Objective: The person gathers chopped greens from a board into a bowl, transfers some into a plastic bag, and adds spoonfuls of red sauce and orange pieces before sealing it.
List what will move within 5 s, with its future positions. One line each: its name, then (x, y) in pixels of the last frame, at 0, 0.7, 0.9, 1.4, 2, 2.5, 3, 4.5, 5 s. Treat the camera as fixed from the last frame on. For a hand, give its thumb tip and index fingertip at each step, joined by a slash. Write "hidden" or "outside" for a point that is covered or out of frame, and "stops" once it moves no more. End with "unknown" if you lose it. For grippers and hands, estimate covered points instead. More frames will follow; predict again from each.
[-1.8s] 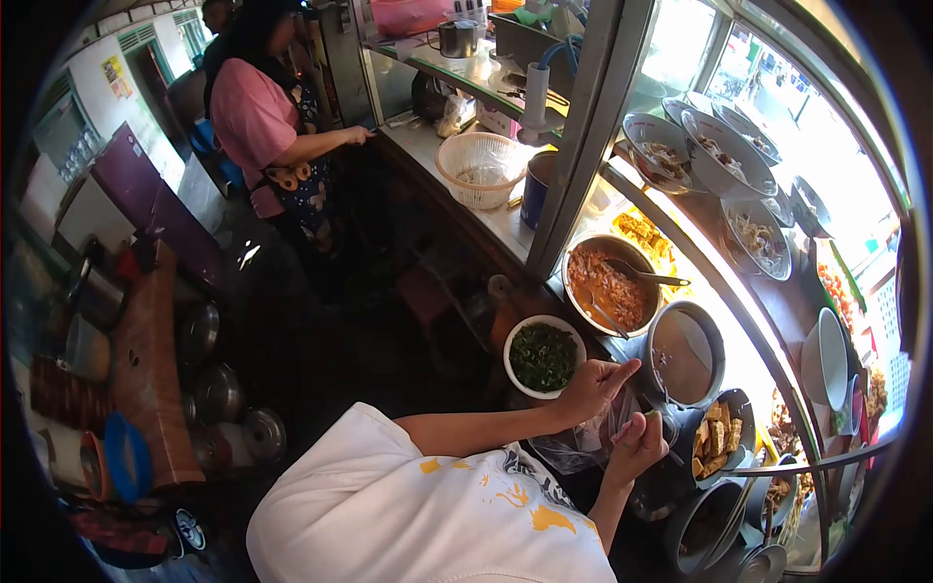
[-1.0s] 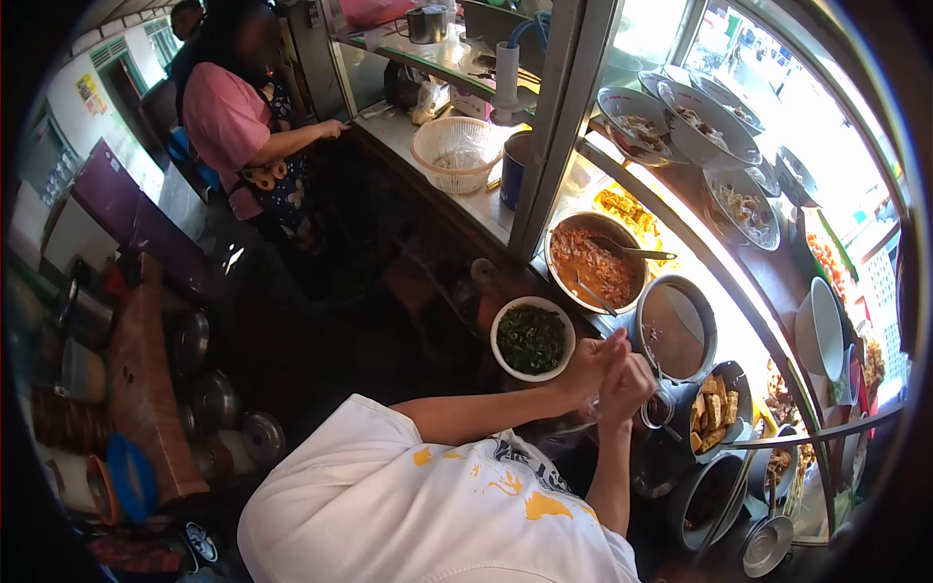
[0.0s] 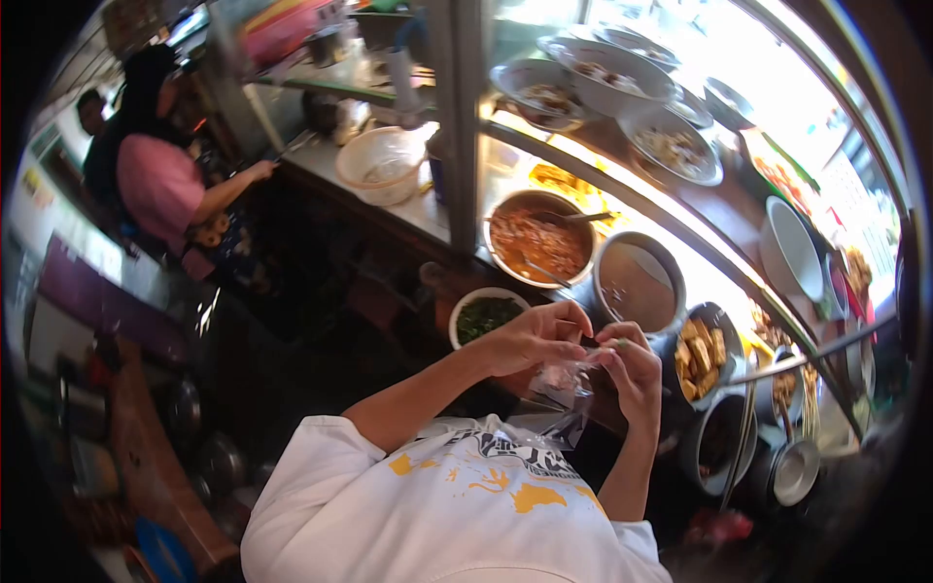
clear plastic bag: (555, 399) (693, 392) (723, 331) (828, 201) (829, 154) (788, 146) (787, 163) hidden (624, 404)
left hand: (584, 350)/(581, 343) (699, 367)/(702, 333) (738, 282)/(721, 279) (847, 152)/(850, 142) (830, 122)/(835, 132) (810, 125)/(808, 129) (803, 144)/(803, 150) unknown
right hand: (606, 350)/(598, 353) (719, 353)/(734, 343) (752, 340)/(762, 346) (849, 200)/(840, 181) (867, 162)/(854, 145) (816, 209)/(813, 203) (806, 205)/(800, 197) unknown

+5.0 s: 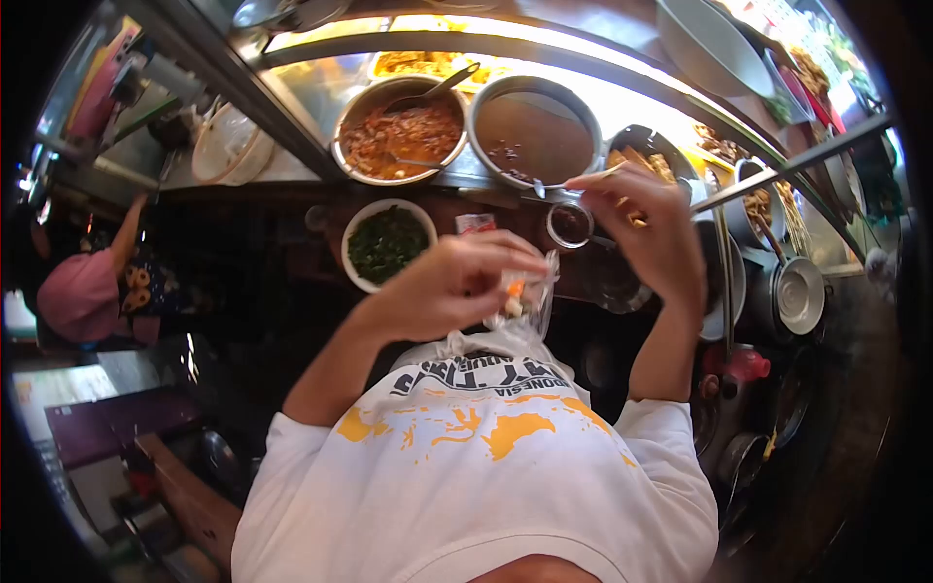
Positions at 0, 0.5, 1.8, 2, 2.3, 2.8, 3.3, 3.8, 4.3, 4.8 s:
clear plastic bag: (522, 299) (404, 331) (392, 300) (392, 300) (394, 301) (394, 302) (462, 303) (547, 267) (546, 256) (542, 248)
left hand: (508, 298)/(546, 274) (391, 337)/(406, 307) (379, 304)/(386, 276) (382, 303)/(388, 273) (383, 302)/(386, 273) (382, 309)/(386, 279) (444, 305)/(464, 276) (535, 264)/(555, 246) (532, 253)/(549, 229) (526, 248)/(543, 225)
right hand: (586, 198)/(577, 185) (400, 235)/(397, 229) (403, 245)/(395, 236) (406, 244)/(396, 233) (401, 281)/(389, 273) (396, 266)/(392, 255) (597, 226)/(617, 212) (598, 227)/(591, 234) (652, 241)/(635, 240) (635, 262)/(624, 262)

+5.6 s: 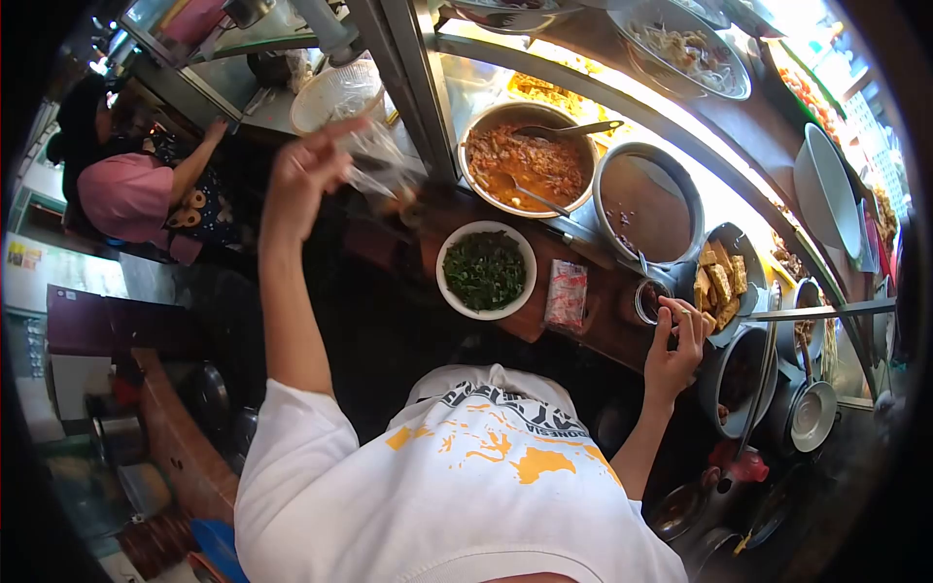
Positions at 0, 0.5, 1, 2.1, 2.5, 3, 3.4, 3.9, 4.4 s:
clear plastic bag: hidden hidden hidden (586, 298) (586, 299) (624, 334) (630, 334) (604, 341) hidden
small metal sauce spoon: (659, 306) (662, 325) stops
left hand: (349, 158)/(367, 124) (296, 95)/(299, 84) (561, 326)/(574, 311) (587, 320)/(600, 301) (584, 320)/(591, 307) (580, 323)/(592, 307) (620, 304)/(621, 292) (625, 277)/(605, 310) (617, 253)/(597, 293)
right hand: (665, 311)/(665, 302) (627, 319)/(626, 313) (594, 331)/(597, 332) (596, 325)/(599, 314) (598, 323)/(605, 321) (665, 323)/(677, 308) (660, 315)/(657, 313) (606, 320)/(618, 340) (585, 309)/(600, 334)

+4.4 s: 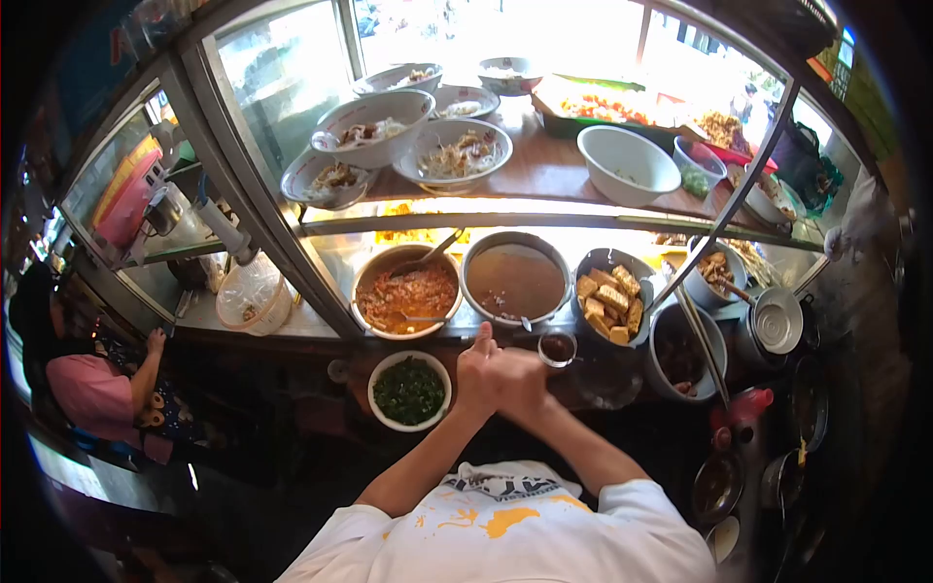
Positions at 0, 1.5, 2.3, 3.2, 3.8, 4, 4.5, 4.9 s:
clear plastic bag: hidden (474, 411) (510, 303) (551, 55) (568, 79) (568, 81) (571, 92) (579, 104)
metal serving spoon: hidden hidden hidden (624, 85) (612, 90) (613, 104) (628, 100) (629, 78)
left hand: (484, 326)/(484, 361) (462, 355)/(470, 368) (490, 228)/(465, 248) (555, 24)/(563, 30) (563, 54)/(568, 57) (570, 60)/(578, 64) (583, 70)/(584, 75) (586, 90)/(582, 89)
right hand: (473, 374)/(495, 386) (521, 381)/(521, 401) (541, 252)/(535, 222) (627, 79)/(624, 79) (634, 92)/(625, 92) (628, 103)/(613, 103) (642, 105)/(630, 100) (657, 82)/(642, 77)

